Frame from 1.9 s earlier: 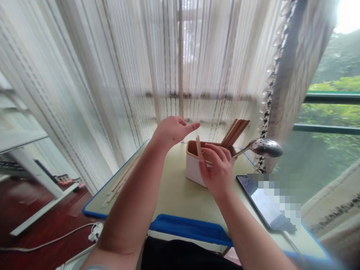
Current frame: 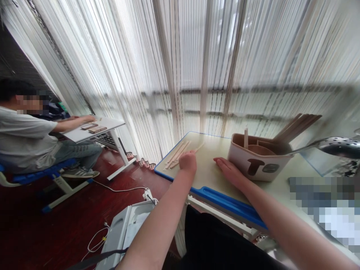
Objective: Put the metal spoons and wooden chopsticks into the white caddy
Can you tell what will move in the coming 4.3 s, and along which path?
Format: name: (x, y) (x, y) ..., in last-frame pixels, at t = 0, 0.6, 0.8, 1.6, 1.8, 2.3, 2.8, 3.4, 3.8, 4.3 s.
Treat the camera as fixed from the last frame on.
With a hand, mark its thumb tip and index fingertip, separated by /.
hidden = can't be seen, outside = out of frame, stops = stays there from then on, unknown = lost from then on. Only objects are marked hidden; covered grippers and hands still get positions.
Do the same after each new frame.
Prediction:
light wooden chopsticks: (195, 152) (209, 156) (212, 158) (220, 149) (221, 149) (222, 141) (255, 131) (249, 143) stops
left hand: (191, 156)/(192, 155) (200, 157)/(203, 157) (202, 159)/(205, 159) (191, 156)/(194, 152) (194, 155)/(195, 152) (200, 139)/(199, 140) (260, 100)/(255, 103) (253, 122)/(247, 122) (254, 124)/(252, 122) (254, 126)/(252, 125)
right hand: (218, 160)/(213, 160) (218, 156)/(216, 159) (220, 154)/(217, 156) (242, 146)/(236, 146) (243, 146)/(237, 146) (250, 143)/(242, 145) (252, 147)/(242, 159) (251, 146)/(251, 140) (252, 146)/(249, 146) (251, 146)/(248, 148)

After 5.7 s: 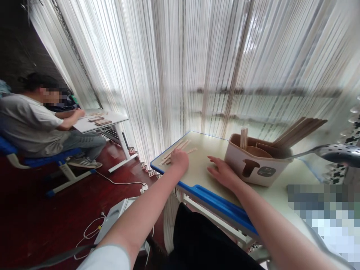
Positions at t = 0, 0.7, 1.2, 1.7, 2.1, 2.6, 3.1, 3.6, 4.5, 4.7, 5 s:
light wooden chopsticks: (184, 154) (199, 157) (205, 156) (197, 152) (193, 158) (206, 136) (249, 119) (249, 137) (249, 142) stops
left hand: (186, 155)/(184, 156) (196, 159)/(197, 160) (194, 159)/(195, 158) (177, 150)/(176, 145) (179, 148)/(176, 142) (201, 125)/(200, 122) (251, 105)/(248, 105) (249, 134)/(246, 128) (247, 137)/(244, 131) (247, 139)/(244, 134) (246, 139)/(240, 126)
right hand: (210, 167)/(208, 157) (213, 162)/(212, 154) (224, 152)/(221, 151) (222, 155)/(219, 155) (209, 172)/(209, 174) (221, 161)/(216, 158) (257, 146)/(255, 140) (249, 148)/(249, 143) (249, 148)/(246, 150) stops

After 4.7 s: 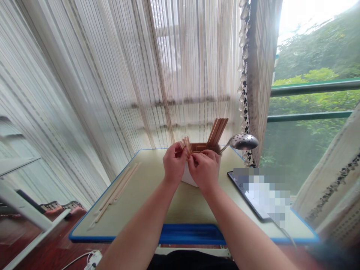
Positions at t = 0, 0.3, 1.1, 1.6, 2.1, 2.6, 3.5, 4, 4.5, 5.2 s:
light wooden chopsticks: hidden hidden hidden hidden hidden (133, 184) (148, 172) (162, 176) (165, 176) (166, 173)
left hand: (186, 149)/(183, 145) (185, 150)/(176, 139) (145, 183)/(148, 178) (142, 185)/(140, 179) (136, 183)/(118, 183) (132, 188)/(136, 187) (138, 185)/(143, 183) (146, 191)/(150, 187) (147, 192)/(151, 188) (143, 195)/(146, 196)
right hand: (192, 157)/(190, 159) (190, 158)/(189, 161) (163, 179)/(160, 177) (163, 178)/(161, 177) (162, 179)/(161, 181) (162, 180)/(161, 182) (164, 180)/(161, 182) (170, 174)/(169, 175) (172, 173)/(171, 176) (178, 166)/(177, 169)

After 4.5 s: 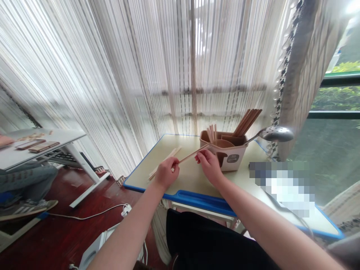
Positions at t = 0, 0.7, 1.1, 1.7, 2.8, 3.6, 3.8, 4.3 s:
light wooden chopsticks: (191, 155) (193, 153) (192, 151) (195, 149) (221, 124) (222, 122) (221, 113) (217, 127)
left hand: (176, 165)/(179, 163) (173, 167)/(175, 168) (168, 162)/(170, 158) (169, 159)/(172, 156) (214, 106)/(211, 107) (219, 103)/(215, 104) (210, 93)/(208, 93) (217, 102)/(215, 103)
right hand: (198, 153)/(197, 156) (205, 148)/(203, 150) (205, 148)/(203, 150) (206, 147)/(204, 150) (224, 144)/(223, 134) (221, 142)/(225, 131) (223, 142)/(228, 131) (222, 142)/(220, 138)

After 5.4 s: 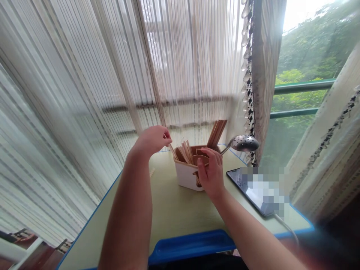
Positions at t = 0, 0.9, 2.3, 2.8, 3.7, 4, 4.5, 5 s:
light wooden chopsticks: hidden hidden (141, 172) (150, 172) (151, 170) (153, 167) (170, 151) (170, 149)
right hand: (202, 160)/(202, 151) (203, 168)/(202, 159) (173, 202)/(168, 201) (167, 145)/(158, 139) (158, 154)/(153, 152) (162, 146)/(159, 150) (185, 118)/(184, 123) (185, 123)/(181, 118)

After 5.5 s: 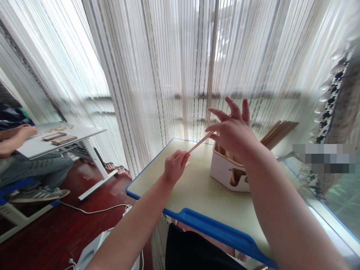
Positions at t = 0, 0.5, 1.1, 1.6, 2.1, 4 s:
light wooden chopsticks: (200, 143) (199, 139) (243, 105) (226, 120) (227, 136) (223, 143)
light wooden chopsticks: (182, 168) (182, 168) (182, 168) (182, 168) (182, 168) (177, 159)
left hand: (187, 156)/(188, 155) (187, 156)/(186, 148) (198, 121)/(192, 116) (225, 105)/(221, 97) (232, 117)/(233, 116) (179, 152)/(178, 149)
right hand: (207, 134)/(206, 133) (214, 131)/(216, 132) (237, 116)/(234, 121) (226, 134)/(229, 139) (229, 141)/(226, 142) (187, 147)/(182, 150)

